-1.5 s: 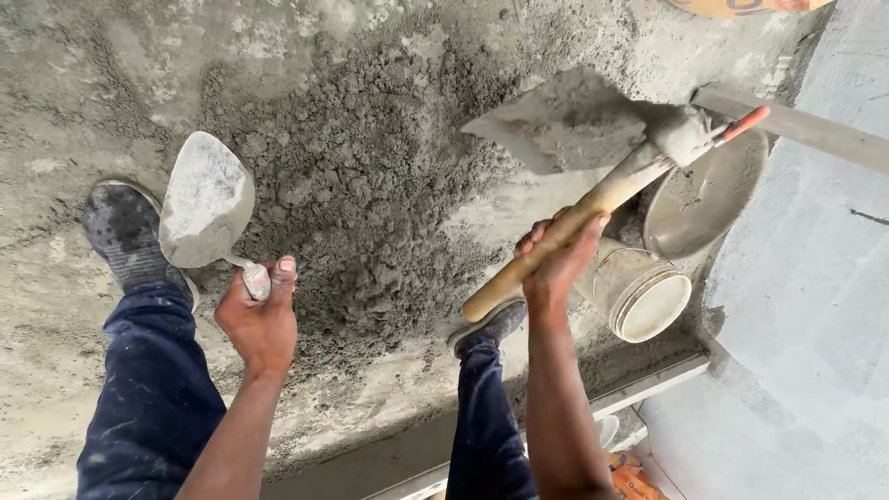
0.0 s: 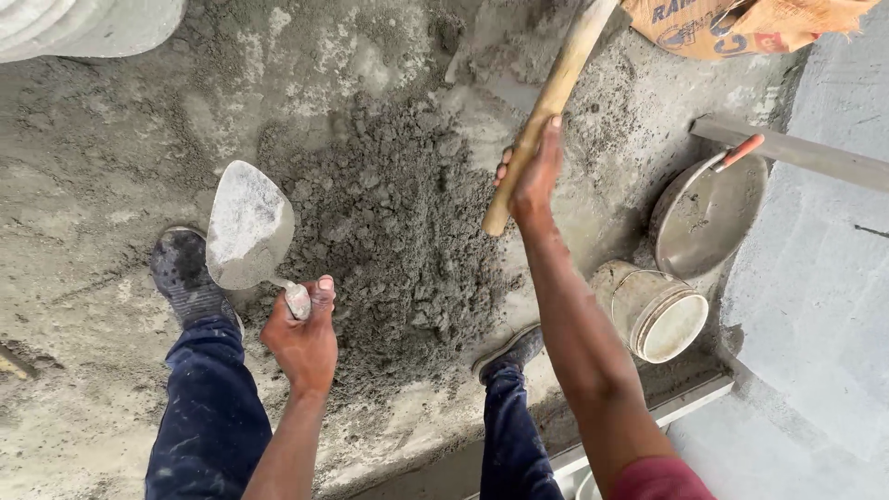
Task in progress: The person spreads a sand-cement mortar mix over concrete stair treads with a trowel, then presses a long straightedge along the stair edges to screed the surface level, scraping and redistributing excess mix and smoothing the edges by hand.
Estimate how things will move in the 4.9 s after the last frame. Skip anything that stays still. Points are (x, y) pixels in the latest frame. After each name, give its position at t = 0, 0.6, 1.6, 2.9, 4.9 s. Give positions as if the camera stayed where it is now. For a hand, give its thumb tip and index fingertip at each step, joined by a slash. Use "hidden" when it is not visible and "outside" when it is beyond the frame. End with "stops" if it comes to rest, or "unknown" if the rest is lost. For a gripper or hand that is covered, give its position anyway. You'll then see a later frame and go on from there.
steel trowel with pale pink handle: (254, 243) (245, 239) (189, 259) (226, 320) (564, 350)
wooden-handled hoe: (569, 62) (458, 48) (416, 70) (532, 420) hidden
left hand: (328, 286)/(322, 285) (321, 282)/(315, 287) (285, 289)/(283, 289) (310, 325)/(306, 331) unknown
right hand: (560, 126)/(519, 143) (460, 101)/(437, 139) (427, 161)/(408, 185) outside/(533, 488) (543, 363)/(533, 364)

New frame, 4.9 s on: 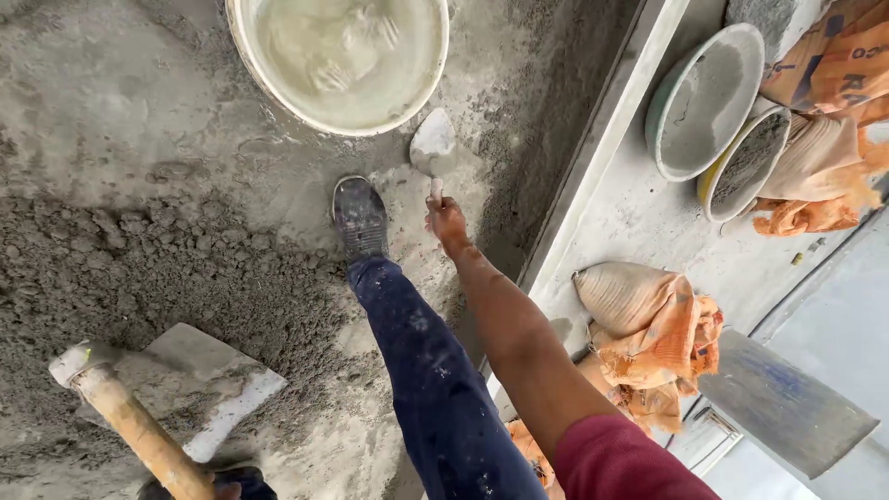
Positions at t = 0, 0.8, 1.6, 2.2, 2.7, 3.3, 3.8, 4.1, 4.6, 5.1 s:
steel trowel with pale pink handle: (433, 153) (399, 223) stops
wooden-handled hoe: hidden (227, 430) (288, 444) (283, 411) (192, 410) (11, 497) outside (84, 436) outside (301, 435)
right hand: (429, 198)/(429, 203) (199, 480)/(217, 466) outside (279, 467)/(278, 464) (175, 458)/(187, 458) outside outside (75, 499)/(89, 499) outside (266, 499)/(265, 493)

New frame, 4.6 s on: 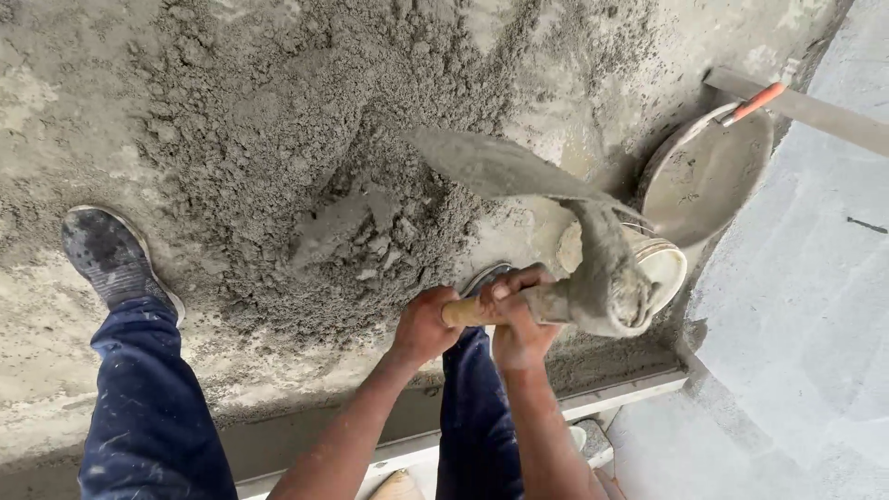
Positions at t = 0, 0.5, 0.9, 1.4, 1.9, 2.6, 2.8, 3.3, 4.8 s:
wooden-handled hoe: (563, 271) (416, 329) (609, 134) (494, 138) (458, 299) (407, 301) (464, 216) (628, 188) (541, 473)
left hand: (464, 316)/(452, 312) (384, 391)/(382, 372) (508, 240)/(503, 222) (435, 258)/(433, 248) (353, 360)/(352, 343) (375, 435)/(350, 392) (443, 289)/(439, 280) (550, 268)/(548, 247) outside
right hand: (497, 295)/(507, 291) (390, 332)/(398, 328) (573, 142)/(574, 146) (470, 142)/(475, 147) (427, 286)/(429, 291) (397, 295)/(401, 299) (451, 202)/(457, 207) (615, 181)/(618, 187) (545, 475)/(526, 487)

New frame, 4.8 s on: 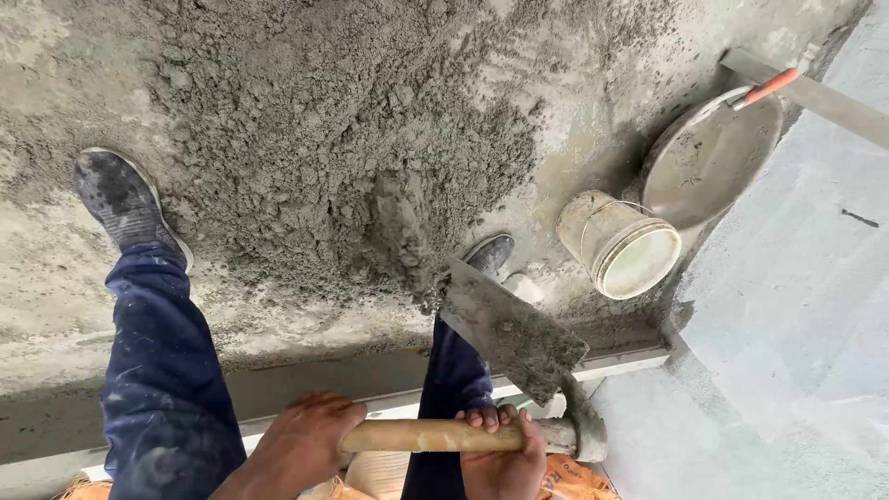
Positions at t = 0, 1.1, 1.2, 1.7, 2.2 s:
wooden-handled hoe: (521, 410) (535, 195) (441, 232) (479, 301) (500, 369)
left hand: (351, 448)/(352, 425) (450, 267)/(450, 251) (383, 307)/(380, 289) (365, 368)/(364, 344) (311, 413)/(324, 384)
right hand: (524, 410)/(506, 419) (505, 199)/(510, 205) (423, 225)/(425, 229) (454, 300)/(448, 303) (458, 380)/(448, 374)

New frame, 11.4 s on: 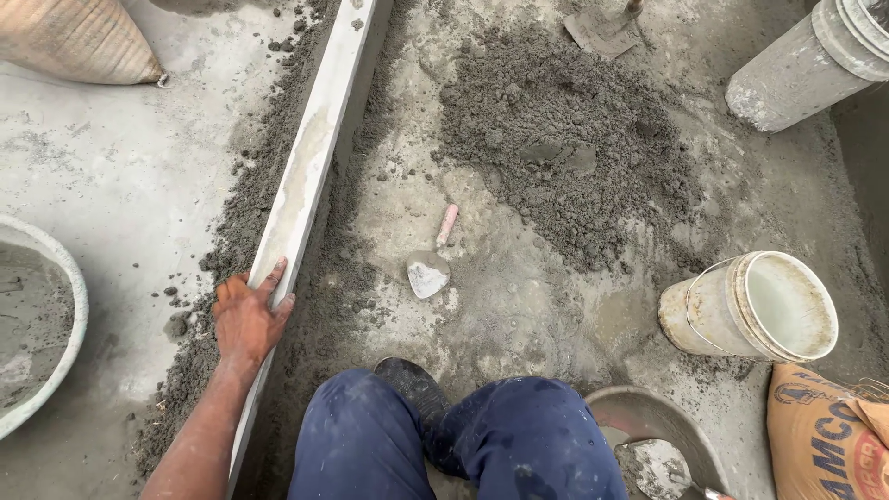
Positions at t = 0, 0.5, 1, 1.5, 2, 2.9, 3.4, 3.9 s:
left hand: (293, 303)/(281, 271) (296, 305)/(285, 273) (295, 296)/(283, 265) (295, 293)/(281, 265) (295, 293)/(281, 264) (292, 285)/(289, 261) (104, 415)/(123, 371) (235, 324)/(239, 301)

